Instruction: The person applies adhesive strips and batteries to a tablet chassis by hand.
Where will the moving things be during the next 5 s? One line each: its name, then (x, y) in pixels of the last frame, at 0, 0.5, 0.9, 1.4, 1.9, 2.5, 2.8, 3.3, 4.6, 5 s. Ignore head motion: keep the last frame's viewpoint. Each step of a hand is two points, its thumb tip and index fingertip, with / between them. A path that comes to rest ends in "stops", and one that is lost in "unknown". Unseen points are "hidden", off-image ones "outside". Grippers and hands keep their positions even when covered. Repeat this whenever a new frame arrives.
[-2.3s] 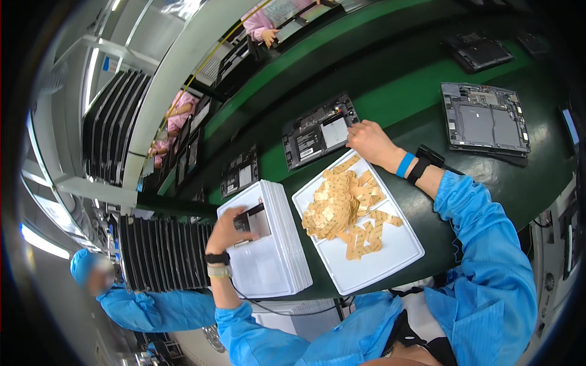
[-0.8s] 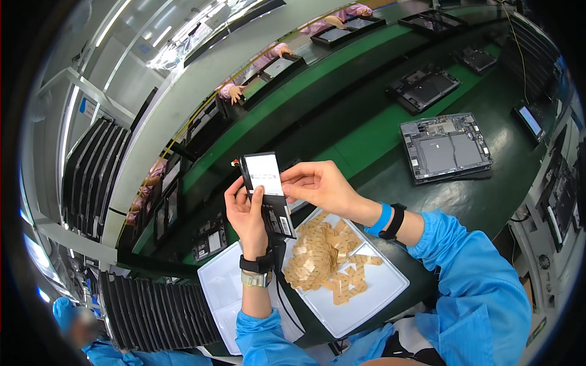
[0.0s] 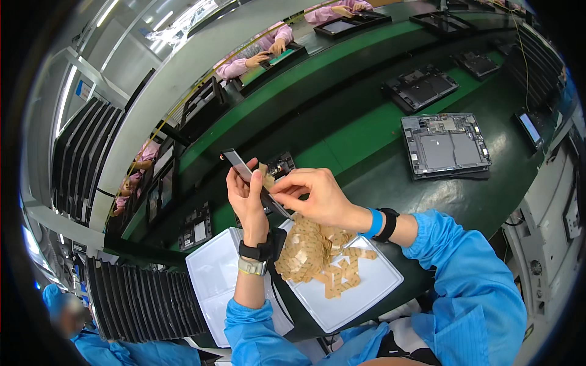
black battery with white label: (255, 183) (258, 182) (241, 186) (227, 190) (247, 192) (439, 178) (467, 169) (444, 160) (434, 170) (431, 170)
grey tablet chassis: (444, 145) (444, 145) (444, 145) (444, 145) (444, 145) (444, 145) (444, 145) (444, 145) (439, 159) (431, 159)
tan adhesive backing strips: (266, 178) (271, 180) (278, 191) (283, 191) hidden hidden hidden hidden hidden hidden
left hand: (255, 170)/(243, 159) (257, 170)/(245, 154) (221, 173)/(237, 159) (195, 184)/(220, 154) (224, 182)/(246, 149) (430, 201)/(439, 147) (434, 189)/(426, 153) (425, 187)/(430, 163) (411, 194)/(413, 147) (413, 193)/(409, 149)
right hand: (280, 196)/(277, 191) (280, 200)/(277, 194) (291, 189)/(285, 182) (306, 187)/(298, 183) (445, 151)/(452, 132) (466, 174)/(471, 146) (493, 176)/(498, 157) (467, 163)/(470, 145) (448, 198)/(455, 151) (442, 200)/(455, 159)

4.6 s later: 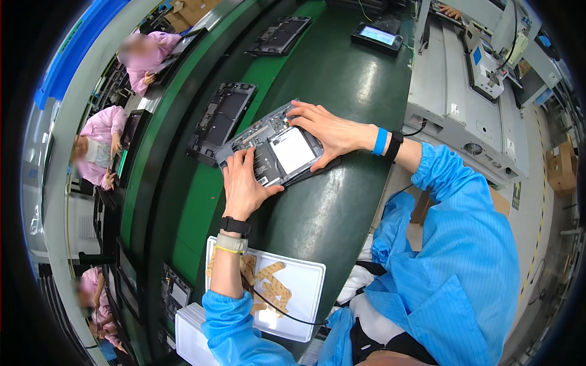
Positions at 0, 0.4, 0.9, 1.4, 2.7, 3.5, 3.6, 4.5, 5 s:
black battery with white label: (282, 156) (281, 158) (278, 160) (246, 165) (162, 271) stops
grey tablet chassis: (273, 148) (270, 150) (274, 150) (243, 154) (158, 266) stops
white plastic tray: (193, 337) (193, 337) (193, 337) (193, 337) (219, 355) outside outside outside outside
black battery with white label: hidden hidden hidden hidden hidden outside outside outside (175, 324)
left hand: (278, 191)/(252, 150) (283, 187)/(252, 153) (245, 185)/(219, 176) (198, 188)/(198, 182) (180, 323)/(180, 320) outside outside outside (182, 318)/(155, 310)
right hand: (315, 169)/(291, 123) (309, 175)/(296, 131) (326, 160)/(323, 122) (311, 168)/(300, 126) (252, 191)/(249, 183) (209, 269)/(203, 265) (208, 271)/(203, 267) (209, 282)/(202, 278) (174, 292)/(161, 287)

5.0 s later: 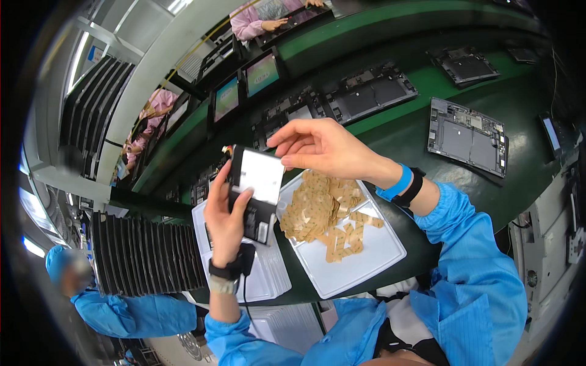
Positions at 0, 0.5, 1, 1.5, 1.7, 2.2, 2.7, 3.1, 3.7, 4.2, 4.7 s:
black battery with white label: (254, 193) (276, 167) (276, 171) (273, 171) (270, 170) (249, 176) (250, 174) (243, 177) (255, 128) (361, 80) (361, 85)
tan adhesive backing strips: hidden hidden hidden hidden hidden (287, 151) (279, 172) (277, 185) hidden hidden hidden
left hand: (251, 192)/(228, 162) (273, 162)/(257, 144) (283, 156)/(266, 154) (270, 165)/(259, 160) (269, 167)/(253, 161) (261, 172)/(256, 154) (245, 173)/(252, 154) (234, 176)/(238, 159) (260, 148)/(232, 127) (331, 106)/(309, 84) (325, 127)/(321, 126)
right hand: (287, 164)/(272, 148) (303, 129)/(294, 124) (304, 150)/(300, 142) (293, 167)/(295, 158) (290, 166)/(288, 156) (302, 147)/(294, 140) (291, 166)/(287, 163) (290, 201)/(284, 194) (310, 171)/(308, 172) (371, 79)/(369, 58) (375, 84)/(375, 63)

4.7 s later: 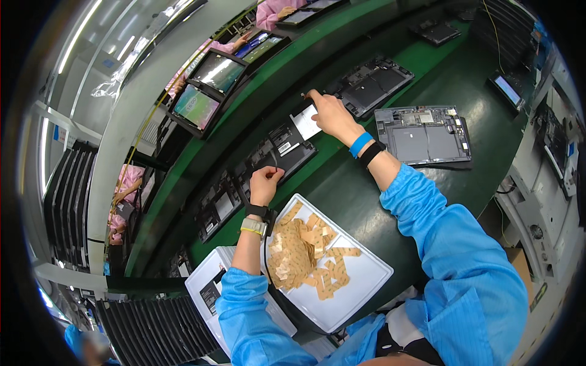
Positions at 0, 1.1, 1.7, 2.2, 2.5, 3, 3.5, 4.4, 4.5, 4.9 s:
black battery with white label: (296, 130) (267, 170) (259, 181) (236, 206) stops
black battery with white label: (212, 293) (212, 293) (212, 293) (212, 293) (216, 294) (196, 271) (233, 200) (234, 196) (236, 201) (218, 200)
left hand: (282, 172)/(279, 172) (271, 195)/(247, 167) (271, 198)/(250, 175) (256, 216)/(242, 206) (223, 293)/(209, 274) (190, 266)/(178, 259) (229, 194)/(210, 180) (256, 196)/(220, 174) (257, 196)/(232, 173) (230, 189)/(216, 182)
right hand: (316, 117)/(310, 96) (294, 174)/(275, 142) (282, 186)/(268, 160) (286, 177)/(280, 168) (285, 176)/(285, 176) (254, 202)/(244, 194) (260, 175)/(246, 161) (256, 196)/(250, 190) (256, 203)/(248, 199) (252, 220)/(248, 213)

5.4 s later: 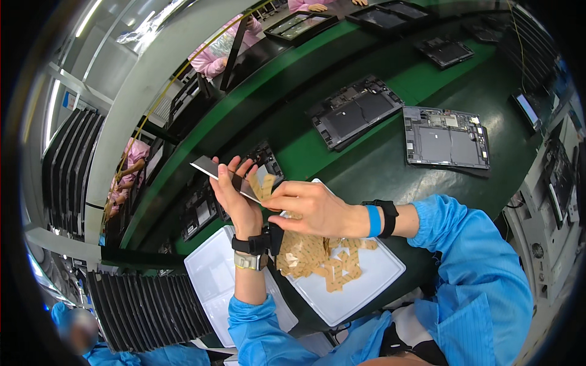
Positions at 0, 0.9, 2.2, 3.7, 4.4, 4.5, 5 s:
black battery with white label: (229, 181) (352, 121) (339, 112) (323, 131) (308, 144) stops
grey tablet chassis: (355, 112) (355, 112) (355, 112) (313, 125) (304, 134) (306, 133) (304, 141)
left hand: (216, 169)/(220, 156) (336, 147)/(304, 103) (311, 132)/(295, 106) (323, 152)/(307, 125) (301, 168)/(282, 150) (297, 176)/(282, 158) (201, 249)/(201, 239)
right hand: (279, 212)/(271, 205) (340, 116)/(331, 98) (346, 98)/(343, 89) (329, 153)/(322, 121) (345, 153)/(335, 147) (344, 151)/(340, 146) (306, 172)/(295, 164)

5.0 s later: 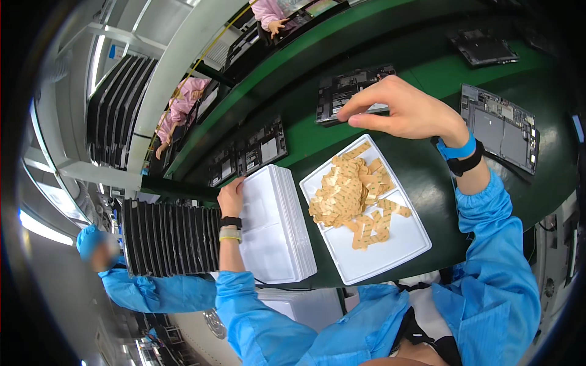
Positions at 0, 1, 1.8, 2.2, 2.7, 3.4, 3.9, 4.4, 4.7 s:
black battery with white label: (355, 102) (329, 119) (327, 120) (335, 114) stops
white plastic tray: (262, 227) (272, 338) (269, 332) (274, 302) (274, 302) hidden hidden hidden hidden
black battery with white label: hidden (269, 273) (269, 273) (269, 271) (259, 197) (314, 113) (326, 118) (324, 110) (317, 117)
grey tablet chassis: (355, 92) (327, 119) (325, 118) (335, 107) stops
left hand: (241, 187)/(243, 177) (233, 332)/(231, 327) (237, 325)/(233, 321) (269, 278)/(253, 253) (258, 194)/(239, 168) (311, 104)/(295, 91) (324, 107)/(307, 84) (320, 106)/(302, 92) (320, 103)/(314, 91)
right hand: (353, 123)/(344, 114) (366, 95)/(352, 92) (368, 90)/(360, 88) (359, 106)/(351, 101) (339, 128)/(333, 121) (354, 80)/(346, 74) (353, 81)/(347, 74) (343, 101)/(339, 93) (347, 98)/(340, 90)

